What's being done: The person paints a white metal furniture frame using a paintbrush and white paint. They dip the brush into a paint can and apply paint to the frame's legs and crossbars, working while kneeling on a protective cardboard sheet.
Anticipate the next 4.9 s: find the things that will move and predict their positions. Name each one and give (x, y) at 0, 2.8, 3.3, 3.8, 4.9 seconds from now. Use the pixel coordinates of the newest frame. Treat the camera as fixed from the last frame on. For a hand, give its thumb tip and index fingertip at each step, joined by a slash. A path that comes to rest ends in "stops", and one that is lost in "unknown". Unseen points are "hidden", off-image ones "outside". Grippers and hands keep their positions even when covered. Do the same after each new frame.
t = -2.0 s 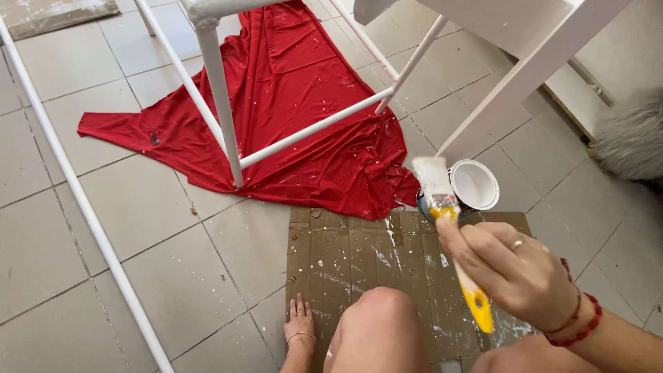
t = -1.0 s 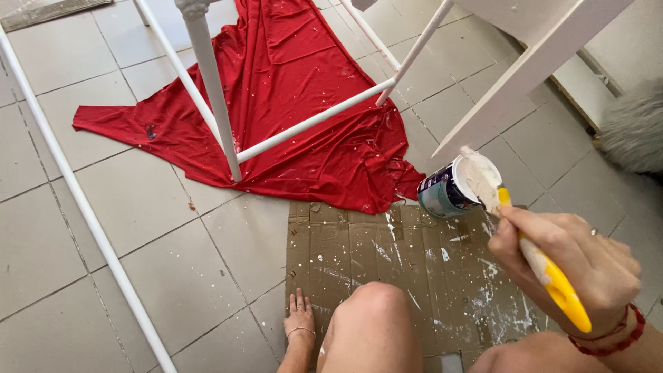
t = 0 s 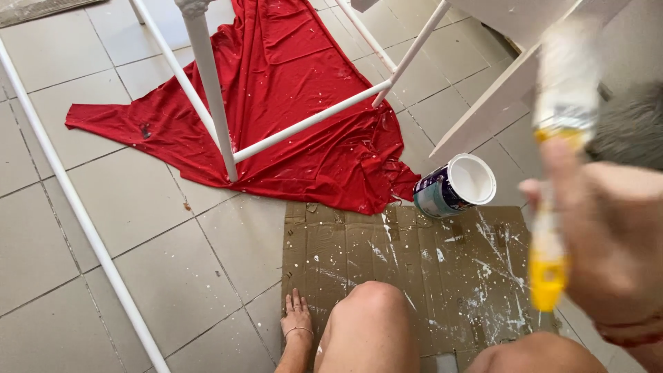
yellow-handled paintbrush: (557, 161) outside (531, 222) hidden (441, 268)
right hand: (556, 159)/(566, 182) outside (535, 263)/(526, 222) unknown

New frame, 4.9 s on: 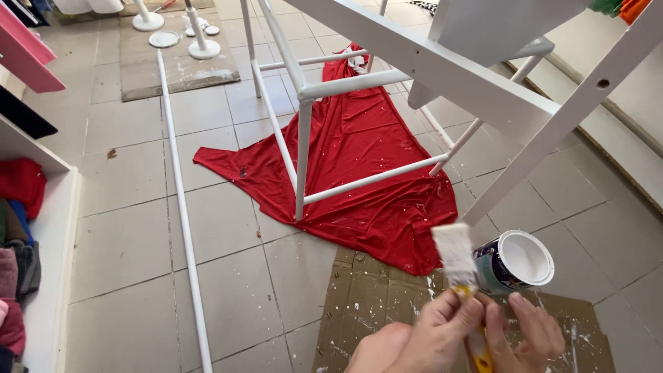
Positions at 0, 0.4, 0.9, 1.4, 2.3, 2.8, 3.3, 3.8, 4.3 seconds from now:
yellow-handled paintbrush: (466, 300) (429, 147) (435, 93) (434, 99) hidden hidden outside hidden outside
left hand: (472, 297)/(488, 300) (415, 159)/(413, 162) (429, 92)/(419, 101) (419, 97)/(416, 105) unknown
right hand: (477, 308)/(491, 308) (520, 321)/(561, 296) (523, 324)/(555, 300) (531, 317)/(562, 296) (486, 283)/(476, 273) unknown

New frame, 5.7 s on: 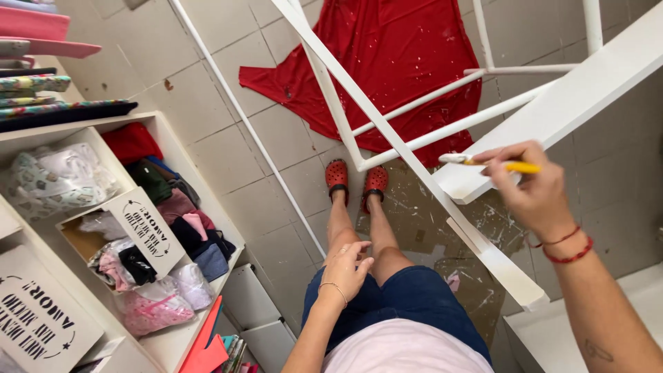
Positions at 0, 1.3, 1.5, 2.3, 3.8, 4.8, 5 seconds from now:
yellow-handled paintbrush: (487, 163) (440, 201) (398, 149) (381, 117) (424, 132) (504, 230) (547, 241)
left hand: (369, 258)/(370, 245) (355, 276)/(353, 256) (352, 275)/(350, 255) (346, 275)/(345, 255) (344, 282)/(341, 261) (363, 288)/(357, 257) (376, 280)/(371, 250)
right hand: (488, 164)/(492, 160) (434, 198)/(445, 203) (390, 150)/(401, 155) (379, 122)/(389, 130) (427, 111)/(445, 125) (525, 216)/(526, 233) (566, 224)/(568, 246)

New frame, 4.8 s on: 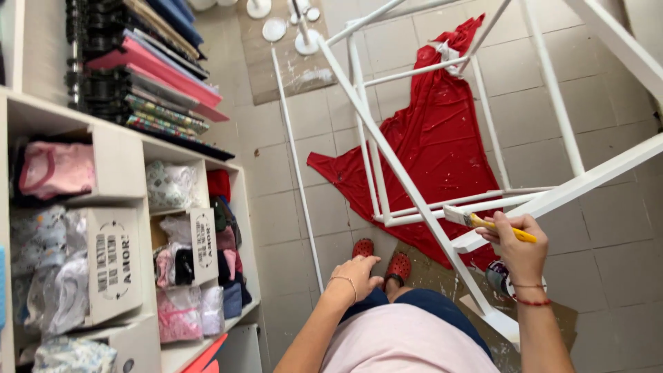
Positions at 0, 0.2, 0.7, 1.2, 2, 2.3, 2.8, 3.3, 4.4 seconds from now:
yellow-handled paintbrush: (485, 225) (515, 236) (591, 290) outside outside outside outside outside outside
left hand: (380, 279)/(379, 260) (392, 277)/(391, 257) (409, 286)/(410, 268) outside outside outside outside outside outside
right hand: (497, 214)/(500, 228) (525, 225)/(529, 241) (604, 284)/(602, 301) outside outside outside outside outside outside

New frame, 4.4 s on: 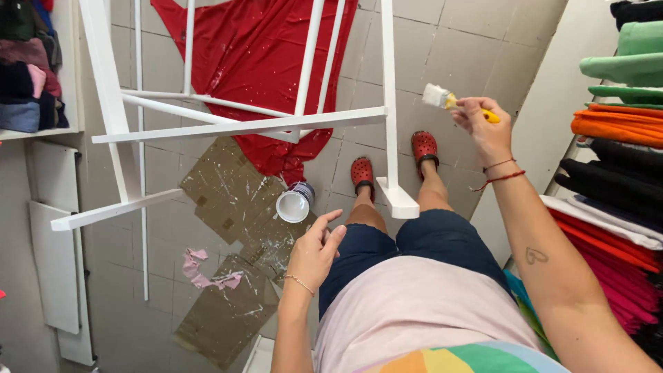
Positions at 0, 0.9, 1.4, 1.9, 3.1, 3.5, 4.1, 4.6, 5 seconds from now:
yellow-handled paintbrush: (459, 105) (466, 93) (467, 68) (445, 86) (472, 100) (473, 145) (477, 172) (510, 121) (485, 122)
left hand: (343, 229)/(343, 213) (414, 191)/(416, 186) (436, 195)/(435, 191) (438, 199)/(437, 195) (398, 225)/(405, 218) (402, 231)/(404, 218) (402, 238)/(410, 225) (409, 240)/(411, 227) (419, 231)/(421, 221)
right hand: (469, 96)/(462, 101) (470, 88)/(462, 100) (470, 59)/(462, 70) (453, 76)/(443, 84) (473, 76)/(468, 98) (471, 124)/(472, 143) (462, 165)/(483, 177) (508, 101)/(505, 123) (485, 109)/(482, 122)

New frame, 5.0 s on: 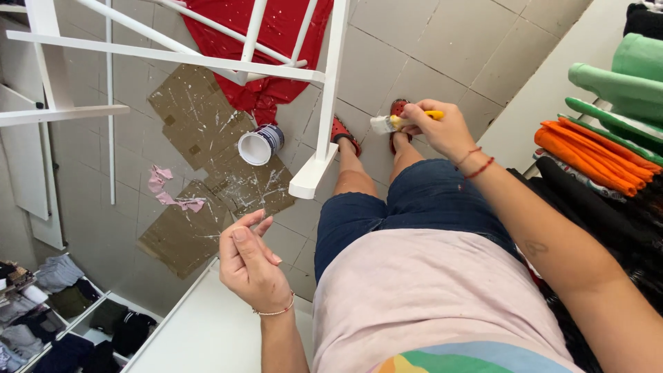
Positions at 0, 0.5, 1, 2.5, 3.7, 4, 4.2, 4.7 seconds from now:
yellow-handled paintbrush: (404, 120) (361, 145) (417, 100) outside outside outside outside outside
left hand: (236, 232)/(258, 219) (241, 238)/(261, 221) (230, 232)/(260, 224) outside unknown
right hand: (406, 107)/(403, 119) (366, 134)/(362, 141) (440, 92)/(420, 96) outside outside outside outside outside

